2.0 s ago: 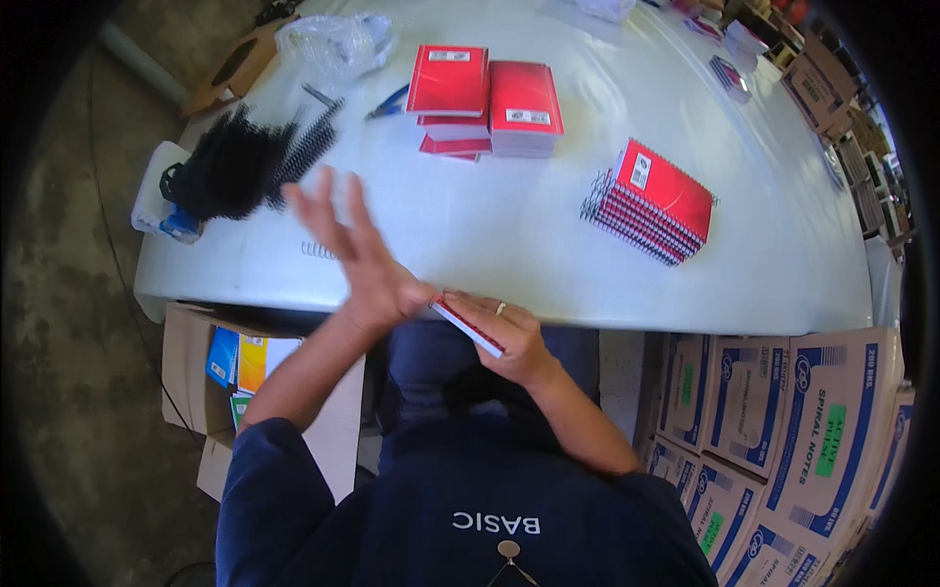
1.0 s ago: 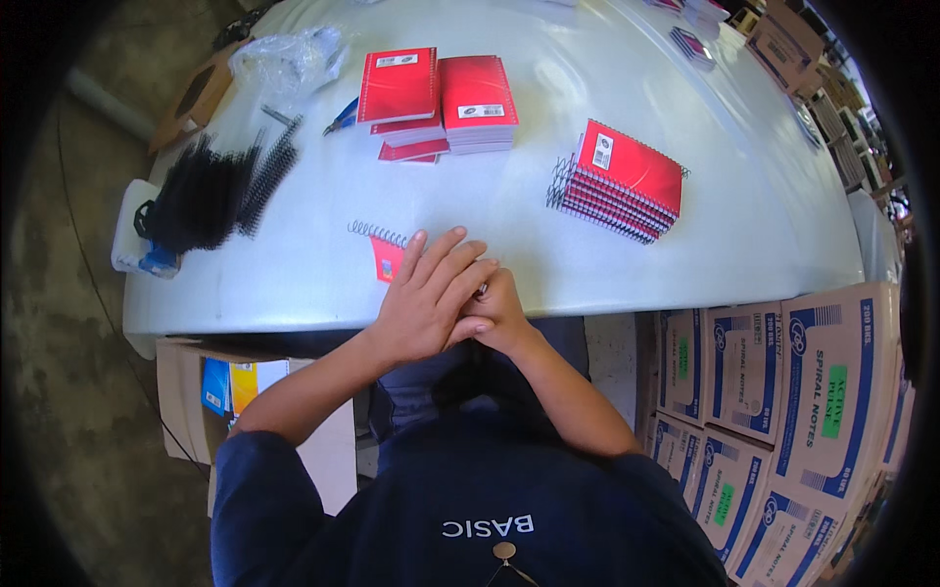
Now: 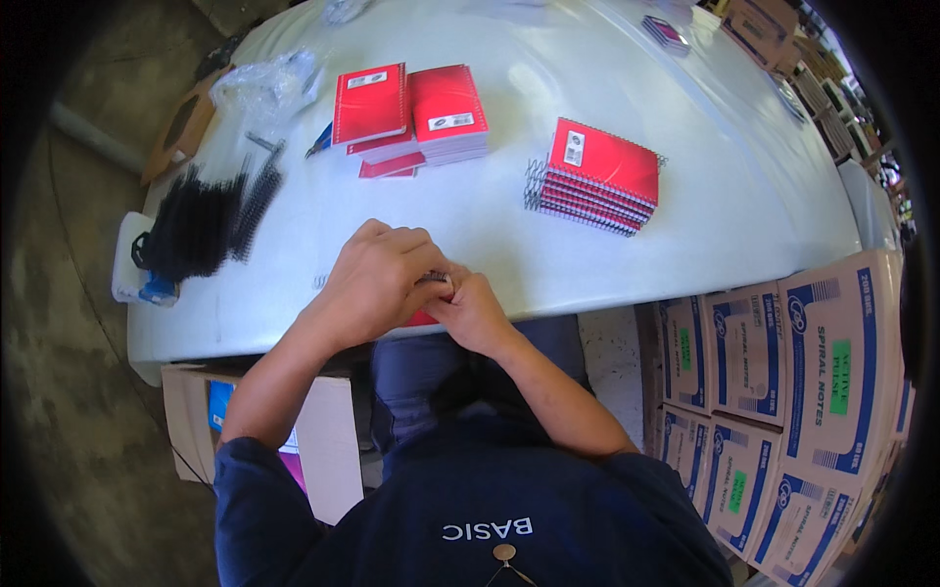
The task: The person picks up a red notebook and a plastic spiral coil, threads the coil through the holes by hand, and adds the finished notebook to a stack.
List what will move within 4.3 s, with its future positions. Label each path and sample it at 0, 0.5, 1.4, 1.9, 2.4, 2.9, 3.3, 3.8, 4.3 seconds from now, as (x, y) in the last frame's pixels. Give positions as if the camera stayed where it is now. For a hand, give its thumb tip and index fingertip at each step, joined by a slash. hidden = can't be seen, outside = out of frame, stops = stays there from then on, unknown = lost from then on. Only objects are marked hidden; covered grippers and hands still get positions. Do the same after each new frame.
red notebook: (414, 305) (606, 88) (604, 155) stops
red notebook: (370, 103) (370, 103) (363, 137) (451, 251) (455, 261) (477, 245) stops
black spiral coil: (397, 277) (619, 66) (611, 130) stops
small bunch of black spiral coils: (256, 208) (256, 208) (256, 208) (256, 208) (256, 208) (288, 193) (304, 183) (321, 232) (347, 223)
left hand: (437, 293)/(434, 276) (603, 123)/(593, 93) (360, 184)/(368, 155) (423, 254)/(409, 217) (302, 217)/(298, 197) (286, 196)/(277, 191) (310, 193)/(291, 180) (303, 238)/(332, 227) (356, 218)/(341, 215)
right hand: (415, 302)/(416, 292) (687, 184)/(687, 166) (565, 244)/(589, 209) (463, 272)/(463, 246) (463, 274)/(454, 248) (487, 258)/(478, 231) (487, 250)/(477, 227) stops

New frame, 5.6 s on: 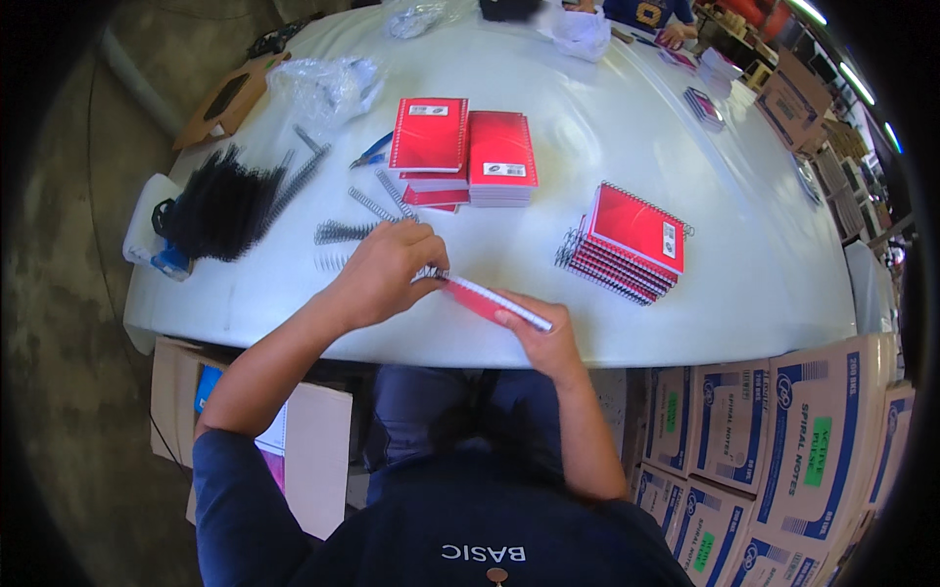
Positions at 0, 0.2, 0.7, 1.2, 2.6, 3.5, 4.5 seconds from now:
red notebook: (492, 304) (487, 322) (457, 340) (450, 355) (443, 322) (464, 322) (657, 229)
black spiral coil: (385, 269) (396, 283) (395, 281) (364, 326) (437, 311) (454, 312) (647, 255)
left hand: (430, 285)/(442, 255) (419, 307)/(428, 290) (445, 347)/(416, 275) (422, 360)/(351, 264) (487, 404)/(487, 342) (488, 334)/(492, 316) (618, 247)/(616, 216)
right hand: (501, 316)/(494, 294) (493, 329)/(484, 304) (478, 347)/(464, 319) (460, 353)/(443, 336) (460, 340)/(457, 315) (459, 326)/(456, 308) (688, 280)/(692, 254)

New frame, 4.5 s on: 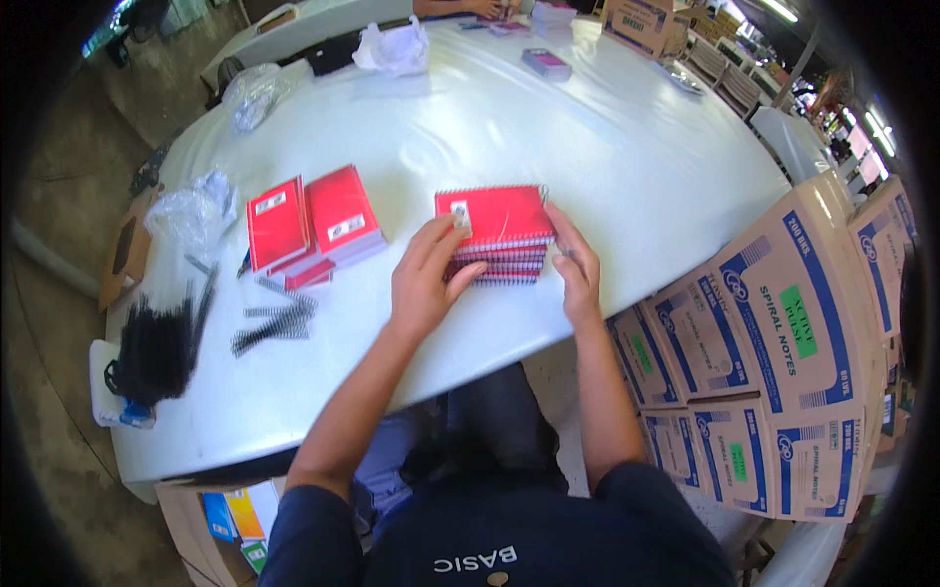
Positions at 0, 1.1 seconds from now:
red notebook: (278, 223) (402, 371)
left hand: (470, 250)/(454, 223) (352, 400)/(347, 371)
right hand: (556, 244)/(550, 217) (421, 376)/(411, 332)

